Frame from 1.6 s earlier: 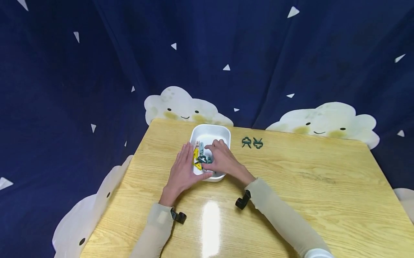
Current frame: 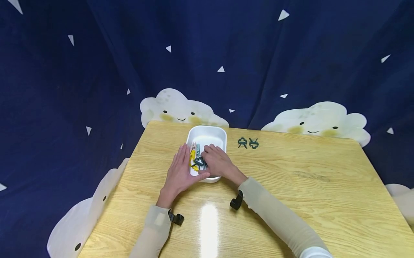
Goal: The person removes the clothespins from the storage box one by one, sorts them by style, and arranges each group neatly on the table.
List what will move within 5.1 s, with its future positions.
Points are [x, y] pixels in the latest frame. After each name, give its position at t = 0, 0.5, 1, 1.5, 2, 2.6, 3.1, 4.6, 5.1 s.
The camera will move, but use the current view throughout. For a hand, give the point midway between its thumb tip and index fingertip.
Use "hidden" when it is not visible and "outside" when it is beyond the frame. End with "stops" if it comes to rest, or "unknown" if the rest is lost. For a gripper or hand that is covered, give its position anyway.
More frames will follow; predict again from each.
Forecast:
dark green clover-shaped clip: [199, 161] [199, 161] [199, 161] [199, 160] [201, 157] [220, 152] [236, 148] [266, 145] [264, 145]
right hand: [203, 165] [202, 165] [202, 163] [202, 163] [205, 161] [223, 155] [239, 151] [269, 147] [268, 147]

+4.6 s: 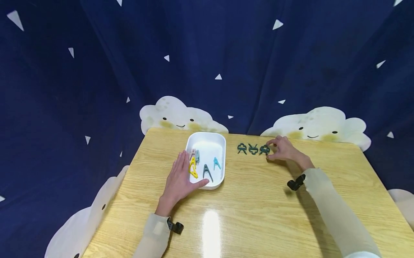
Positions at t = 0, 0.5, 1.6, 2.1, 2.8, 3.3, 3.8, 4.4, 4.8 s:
right hand: [268, 152] [267, 152] [266, 150] [251, 147] [221, 149] [202, 156] [198, 155] [206, 155] [208, 158]

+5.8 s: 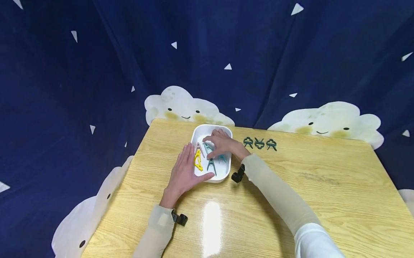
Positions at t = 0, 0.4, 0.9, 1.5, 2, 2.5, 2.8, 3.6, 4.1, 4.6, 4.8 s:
pale blue clothespin: [208, 148] [207, 149] [206, 149] [205, 151] [209, 149] [209, 150] [209, 149] [213, 148] [219, 148] [229, 145] [233, 146]
right hand: [207, 150] [208, 150] [207, 153] [205, 153] [207, 151] [210, 155] [209, 154] [213, 152] [219, 150] [228, 148] [232, 149]

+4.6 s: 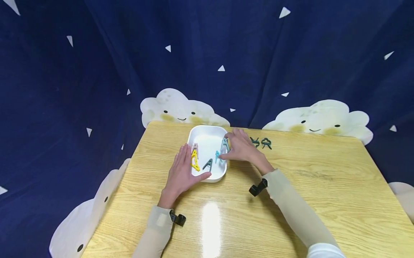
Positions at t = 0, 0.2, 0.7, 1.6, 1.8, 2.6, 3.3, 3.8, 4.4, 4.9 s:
pale blue clothespin: [224, 145] [229, 146] [237, 146] [244, 153] stops
right hand: [224, 148] [228, 148] [236, 149] [244, 156] [243, 156] [241, 147] [225, 142] [209, 150] [203, 153] [201, 151]

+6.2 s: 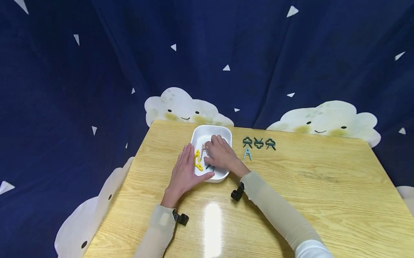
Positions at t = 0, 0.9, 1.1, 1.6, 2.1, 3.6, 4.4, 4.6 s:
pink clothespin: [204, 150] [204, 150] [204, 151] [204, 151] [205, 151] [228, 143] [247, 143] [251, 144]
right hand: [209, 154] [207, 157] [205, 157] [206, 156] [206, 156] [227, 147] [247, 145] [251, 147]

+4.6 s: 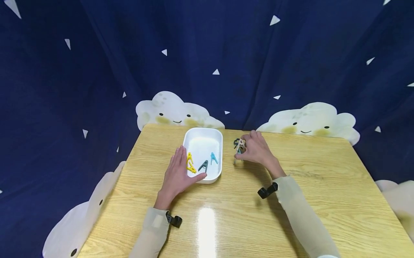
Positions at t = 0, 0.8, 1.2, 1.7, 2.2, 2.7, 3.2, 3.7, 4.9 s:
pink clothespin: [241, 145] [251, 154] stops
right hand: [241, 147] [250, 156] [250, 157] [250, 157] [246, 153] [231, 151] [212, 157] [207, 170] [207, 165]

